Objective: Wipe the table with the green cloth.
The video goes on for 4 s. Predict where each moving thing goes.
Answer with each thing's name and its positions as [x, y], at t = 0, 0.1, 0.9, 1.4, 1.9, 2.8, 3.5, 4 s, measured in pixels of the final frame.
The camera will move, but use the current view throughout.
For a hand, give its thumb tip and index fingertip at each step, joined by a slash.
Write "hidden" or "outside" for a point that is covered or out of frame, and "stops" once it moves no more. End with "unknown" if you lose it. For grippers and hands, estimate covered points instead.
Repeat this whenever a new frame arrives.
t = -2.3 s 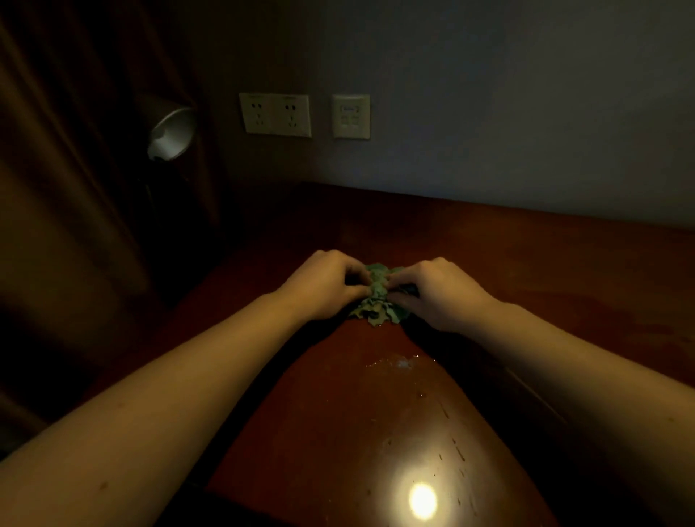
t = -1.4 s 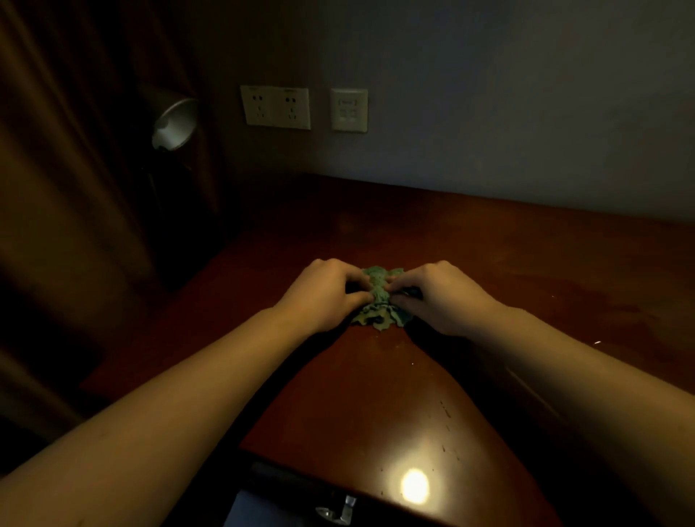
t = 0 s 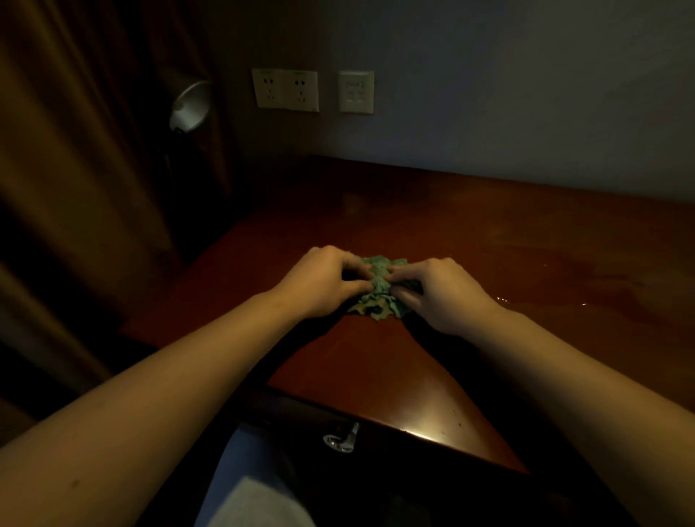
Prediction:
green cloth: [380, 287] [376, 309] [373, 312] [375, 330] [384, 355] [446, 379] [485, 409] [486, 388]
left hand: [375, 283]/[373, 273] [368, 307]/[369, 297] [368, 305]/[369, 291] [368, 324]/[369, 310] [378, 352]/[379, 335] [445, 371]/[445, 350] [479, 401]/[480, 377] [483, 375]/[479, 359]
right hand: [391, 286]/[383, 271] [392, 314]/[379, 295] [384, 311]/[375, 296] [388, 332]/[377, 308] [398, 362]/[385, 339] [465, 388]/[446, 356] [503, 423]/[481, 385] [504, 398]/[486, 364]

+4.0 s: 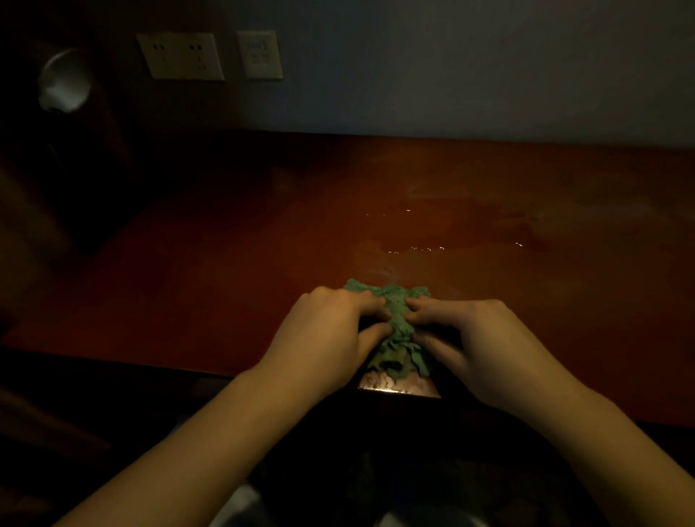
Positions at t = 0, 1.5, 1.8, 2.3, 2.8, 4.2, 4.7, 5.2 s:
green cloth: [399, 330] [389, 280] [388, 283] [384, 263] [382, 245] [381, 239] [382, 239] [382, 230]
left hand: [393, 319]/[392, 305] [384, 270]/[380, 261] [383, 273]/[379, 264] [375, 257]/[373, 247] [375, 238]/[371, 230] [373, 232]/[370, 229] [375, 233]/[371, 228] [374, 222]/[370, 217]
right hand: [414, 336]/[398, 308] [400, 278]/[389, 261] [400, 282]/[389, 263] [398, 264]/[386, 246] [393, 244]/[386, 230] [392, 241]/[391, 235] [392, 239]/[391, 233] [390, 230]/[391, 223]

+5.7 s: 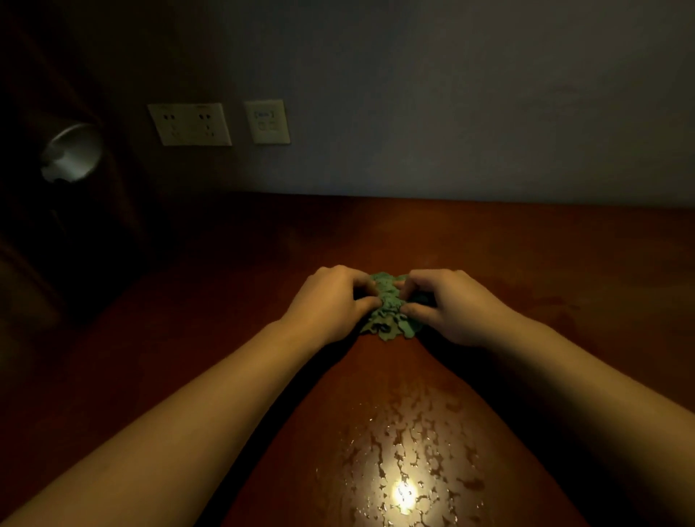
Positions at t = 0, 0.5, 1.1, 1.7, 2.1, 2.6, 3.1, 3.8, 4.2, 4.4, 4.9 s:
green cloth: [389, 305] [380, 287] [377, 285] [379, 277] [377, 275] [377, 270] [375, 259] [373, 255] [373, 250] [372, 251] [371, 238]
left hand: [383, 298]/[378, 294] [376, 279]/[373, 275] [371, 279]/[367, 276] [373, 270]/[370, 264] [369, 269]/[365, 262] [370, 264]/[366, 258] [369, 254]/[366, 247] [362, 250]/[365, 241] [363, 245]/[365, 239] [362, 245]/[363, 239] [362, 233]/[361, 229]
right hand: [397, 310]/[399, 302] [388, 289]/[382, 270] [386, 287]/[380, 272] [388, 276]/[384, 265] [387, 274]/[382, 262] [385, 268]/[383, 259] [383, 257]/[381, 249] [383, 255]/[383, 248] [382, 250]/[382, 244] [383, 249]/[383, 243] [380, 237]/[380, 230]

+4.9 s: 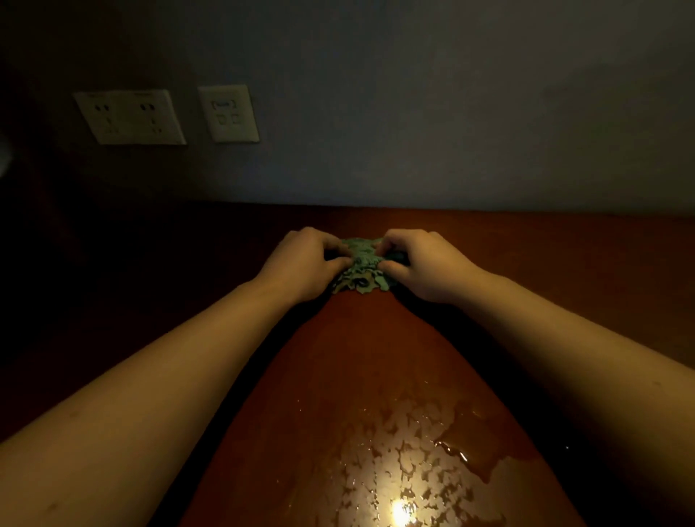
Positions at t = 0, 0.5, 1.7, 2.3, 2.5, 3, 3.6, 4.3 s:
green cloth: [364, 265] [363, 260] [360, 249] [358, 246] [358, 248] [351, 241] [353, 224] [379, 216]
left hand: [353, 259]/[351, 252] [353, 252]/[351, 245] [347, 242]/[347, 235] [346, 242]/[346, 233] [344, 240]/[344, 232] [338, 233]/[338, 226] [340, 219]/[342, 214] [367, 211]/[367, 206]
right hand: [376, 264]/[376, 255] [371, 259]/[375, 253] [371, 246]/[374, 242] [370, 246]/[374, 242] [368, 246]/[371, 242] [363, 239]/[365, 235] [365, 222]/[365, 219] [391, 213]/[391, 207]

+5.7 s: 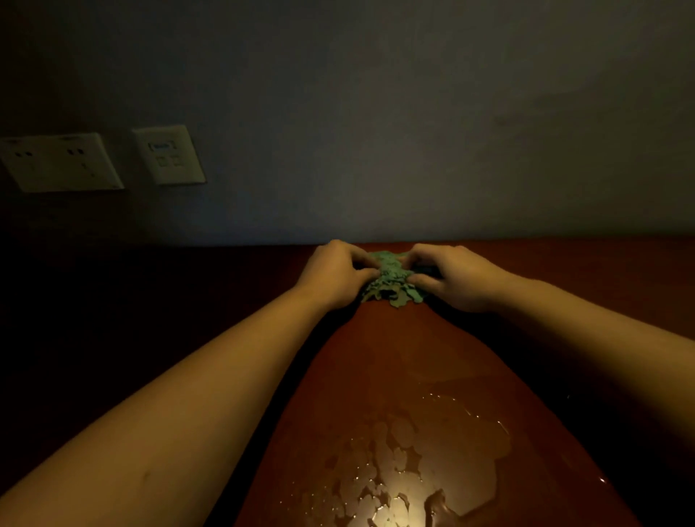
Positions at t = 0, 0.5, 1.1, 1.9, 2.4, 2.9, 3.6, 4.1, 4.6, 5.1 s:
green cloth: [392, 278] [392, 280] [408, 290] [408, 285] [402, 289] [404, 313] [412, 320] [420, 339] [421, 372] [441, 428]
left hand: [378, 269]/[376, 264] [379, 272]/[378, 266] [396, 282]/[391, 275] [405, 283]/[395, 277] [397, 287]/[389, 281] [396, 309]/[389, 302] [403, 317]/[394, 308] [413, 334]/[402, 322] [412, 369]/[400, 353] [421, 422]/[408, 399]
right hand: [406, 277]/[404, 267] [403, 279]/[404, 270] [419, 290]/[422, 285] [416, 283]/[418, 278] [411, 289]/[414, 283] [416, 316]/[421, 310] [423, 321]/[422, 310] [433, 337]/[433, 330] [436, 374]/[435, 365] [463, 442]/[461, 429]

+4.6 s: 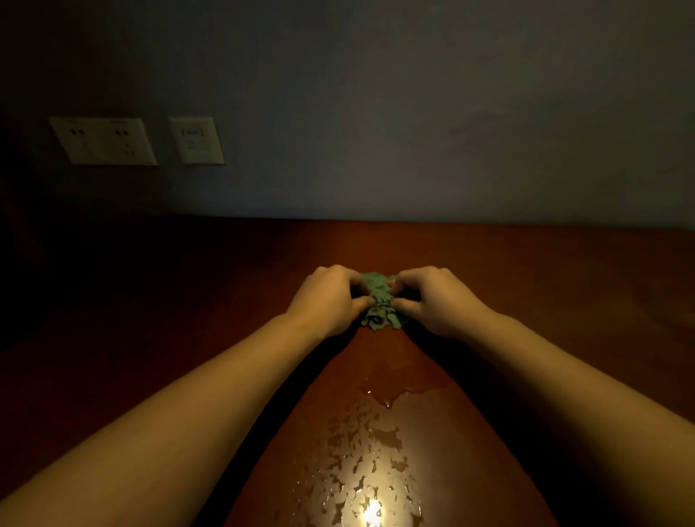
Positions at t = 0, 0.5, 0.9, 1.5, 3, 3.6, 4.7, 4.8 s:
green cloth: [380, 301] [388, 330] [398, 349] [408, 363] [427, 389] [431, 428] [461, 502] [455, 471]
left hand: [374, 298]/[367, 290] [376, 326]/[370, 315] [386, 345]/[380, 333] [399, 360]/[391, 347] [423, 387]/[410, 371] [424, 424]/[414, 402] [453, 498]/[436, 462] [453, 468]/[435, 439]
right hand: [390, 301]/[390, 297] [400, 334]/[401, 329] [411, 352]/[409, 344] [420, 366]/[419, 357] [440, 392]/[436, 381] [451, 435]/[447, 422] [487, 522]/[483, 504] [476, 482]/[471, 465]

